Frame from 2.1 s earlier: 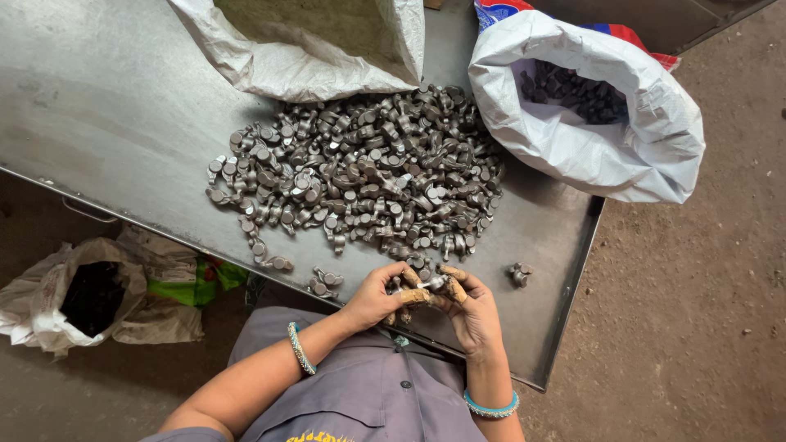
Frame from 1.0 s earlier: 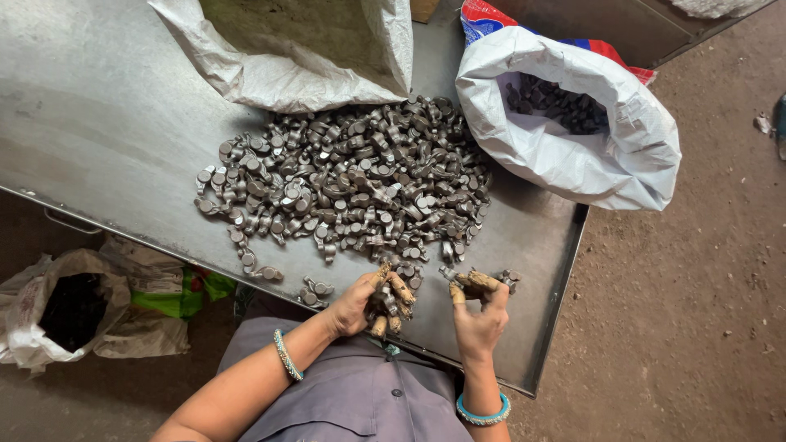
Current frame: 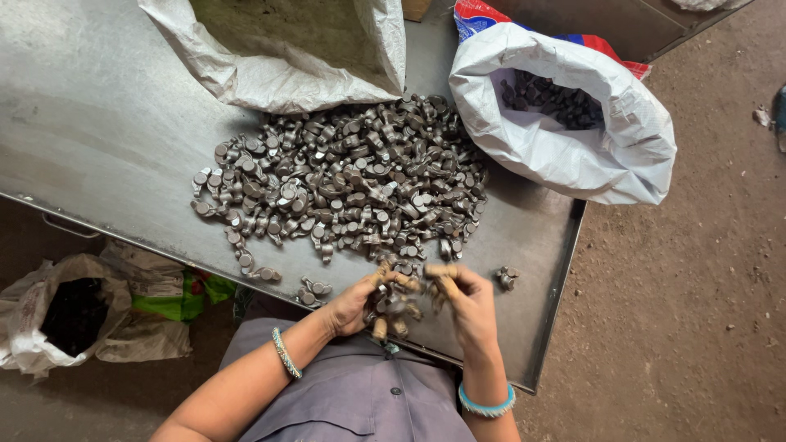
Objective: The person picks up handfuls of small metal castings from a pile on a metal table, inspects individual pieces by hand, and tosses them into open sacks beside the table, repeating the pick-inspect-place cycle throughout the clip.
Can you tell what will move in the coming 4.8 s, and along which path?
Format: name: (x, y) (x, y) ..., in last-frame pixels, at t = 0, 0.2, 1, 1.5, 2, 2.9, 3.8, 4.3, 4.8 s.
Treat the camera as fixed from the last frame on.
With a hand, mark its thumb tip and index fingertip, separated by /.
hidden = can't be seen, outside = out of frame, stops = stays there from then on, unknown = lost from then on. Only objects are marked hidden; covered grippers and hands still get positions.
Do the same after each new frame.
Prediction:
handful of metal castings: (388, 303) (387, 307) (387, 309) (387, 310) (385, 297) (379, 297) stops
small metal casting: hidden (453, 258) (445, 280) (446, 283) (407, 293) hidden hidden hidden hidden
small metal casting: hidden hidden hidden hidden hidden hidden (421, 271) (443, 283) (448, 285)
left hand: (398, 264)/(427, 281) (405, 273)/(422, 288) (407, 279)/(419, 296) (408, 279)/(421, 296) (393, 261)/(422, 277) (382, 255)/(404, 267) (376, 256)/(397, 262) stops
right hand: (440, 278)/(432, 270) (440, 255)/(451, 240) (449, 284)/(460, 261) (458, 285)/(461, 264) (426, 276)/(431, 266) (448, 288)/(451, 269) (410, 280)/(432, 262) (452, 279)/(450, 261) (450, 279)/(443, 264)

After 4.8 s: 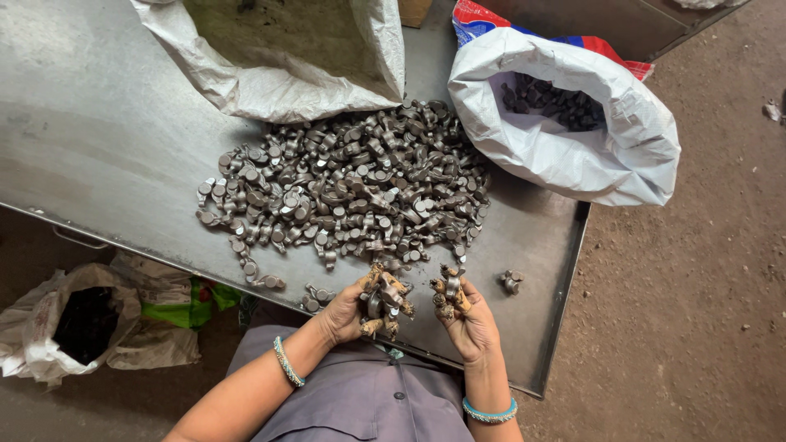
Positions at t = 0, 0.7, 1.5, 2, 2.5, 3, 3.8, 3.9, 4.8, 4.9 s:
handful of metal castings: (382, 302) (384, 301) (259, 1) (262, 18) stops
small metal casting: (452, 290) (455, 290) (477, 282) (486, 289) stops
left hand: (381, 265)/(400, 268) (383, 265)/(402, 270) outside/(275, 8) (290, 110)/(289, 81) (287, 114)/(295, 104) (385, 287)/(386, 261) (404, 284)/(415, 289) (406, 282)/(420, 289) (342, 256)/(321, 232) (340, 259)/(321, 227)
right hand: (454, 283)/(447, 268) (464, 284)/(462, 267) (458, 273)/(467, 263) (390, 292)/(388, 270) (414, 299)/(427, 276) (411, 291)/(424, 272) (432, 286)/(427, 280) (433, 284)/(427, 279) (377, 261)/(380, 229) (376, 255)/(378, 227)

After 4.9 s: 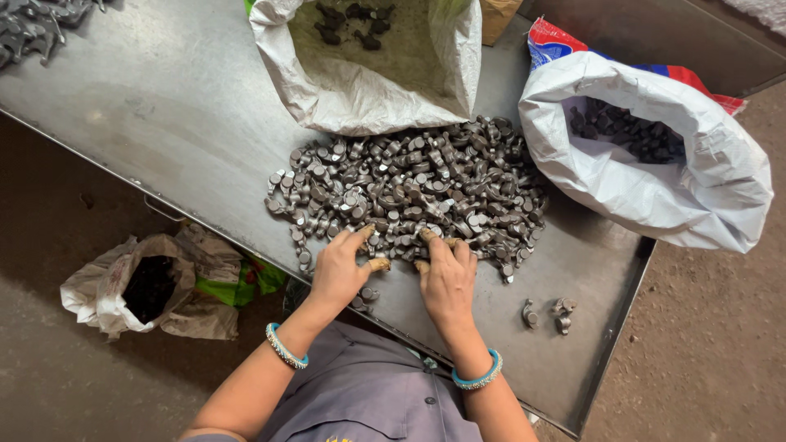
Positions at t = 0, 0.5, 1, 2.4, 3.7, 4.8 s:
handful of metal castings: hidden (438, 292) (475, 305) (460, 299) (439, 308) (432, 314)
left hand: (385, 262)/(371, 228) (407, 287)/(395, 261) (433, 296)/(426, 270) (455, 299)/(451, 303) (443, 281)/(455, 296) (460, 321)/(453, 313)
right hand: (420, 263)/(427, 235) (449, 301)/(458, 281) (481, 315)/(492, 290) (478, 305)/(479, 291) (469, 312)/(469, 301) (504, 310)/(504, 282)

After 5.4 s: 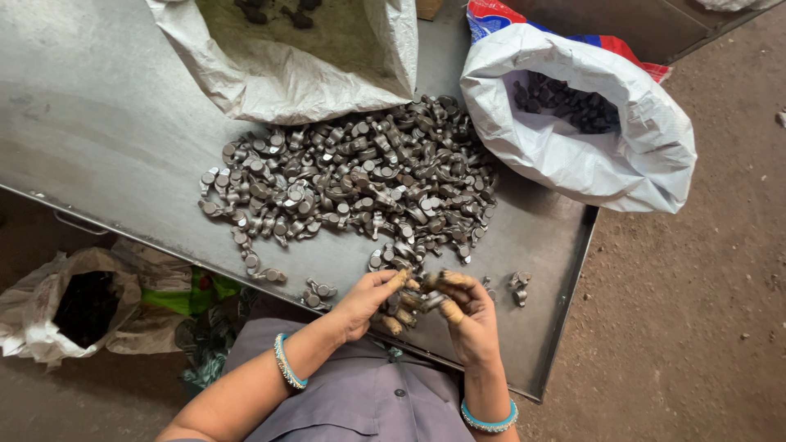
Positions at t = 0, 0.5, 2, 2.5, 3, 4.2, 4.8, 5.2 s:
handful of metal castings: (394, 304) (375, 287) (388, 307) (382, 303) (383, 301) (386, 300) (380, 307) (380, 305)
small metal casting: hidden hidden hidden hidden hidden hidden (419, 268) (441, 281)
left hand: (406, 274)/(417, 283) (382, 252)/(393, 258) (397, 275)/(417, 280) (388, 269)/(408, 271) (389, 268)/(407, 270) (390, 267)/(413, 270) (385, 270)/(405, 271) (385, 268)/(404, 272)
right hand: (446, 303)/(450, 275) (420, 284)/(435, 253) (431, 293)/(433, 288) (425, 295)/(433, 284) (447, 298)/(450, 275) (420, 266)/(425, 254) (428, 279)/(436, 260) (450, 291)/(464, 268)

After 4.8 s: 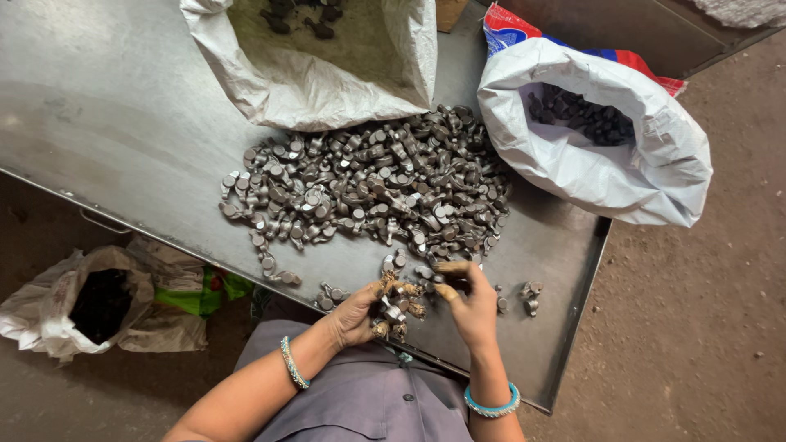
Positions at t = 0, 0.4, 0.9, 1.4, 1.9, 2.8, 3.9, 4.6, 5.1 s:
handful of metal castings: (392, 312) (391, 310) (391, 310) (394, 312) (399, 316) (341, 21) stops
small metal casting: (430, 275) (452, 289) (458, 288) (463, 294) (419, 303) hidden hidden hidden hidden
left hand: (397, 276)/(417, 278) (396, 273)/(415, 278) (397, 273)/(416, 278) (400, 279)/(418, 283) (408, 289)/(431, 293) (334, 34)/(356, 32) (425, 284)/(425, 281) (428, 281)/(426, 290) (431, 290)/(424, 295)
right hand: (439, 287)/(446, 267) (460, 299)/(475, 276) (472, 288)/(476, 273) (483, 289)/(473, 280) (433, 301)/(430, 295) (438, 311)/(440, 298) (455, 285)/(459, 272) (457, 283)/(453, 275) (452, 286)/(451, 277)

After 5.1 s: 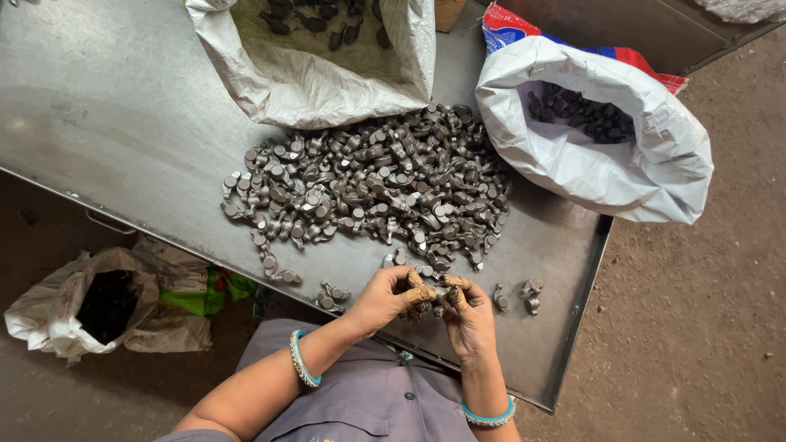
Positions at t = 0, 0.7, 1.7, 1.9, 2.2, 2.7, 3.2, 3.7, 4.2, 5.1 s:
small metal casting: (438, 293) (361, 114) hidden hidden hidden hidden hidden hidden hidden hidden
left hand: (432, 289)/(425, 294) (398, 101)/(388, 120) (304, 285)/(260, 210) (333, 301)/(313, 232) (382, 308)/(372, 260) (398, 279)/(398, 249) (415, 263)/(427, 279) (398, 278)/(385, 266) (401, 295)/(383, 267) (430, 283)/(431, 282)
right hand: (454, 285)/(452, 276) (403, 298)/(414, 276) (416, 297)/(422, 277) (418, 295)/(430, 276) (434, 299)/(452, 281) (460, 291)/(465, 260) (450, 299)/(458, 275) (432, 280)/(422, 258) (441, 311)/(457, 287) (452, 295)/(445, 279)

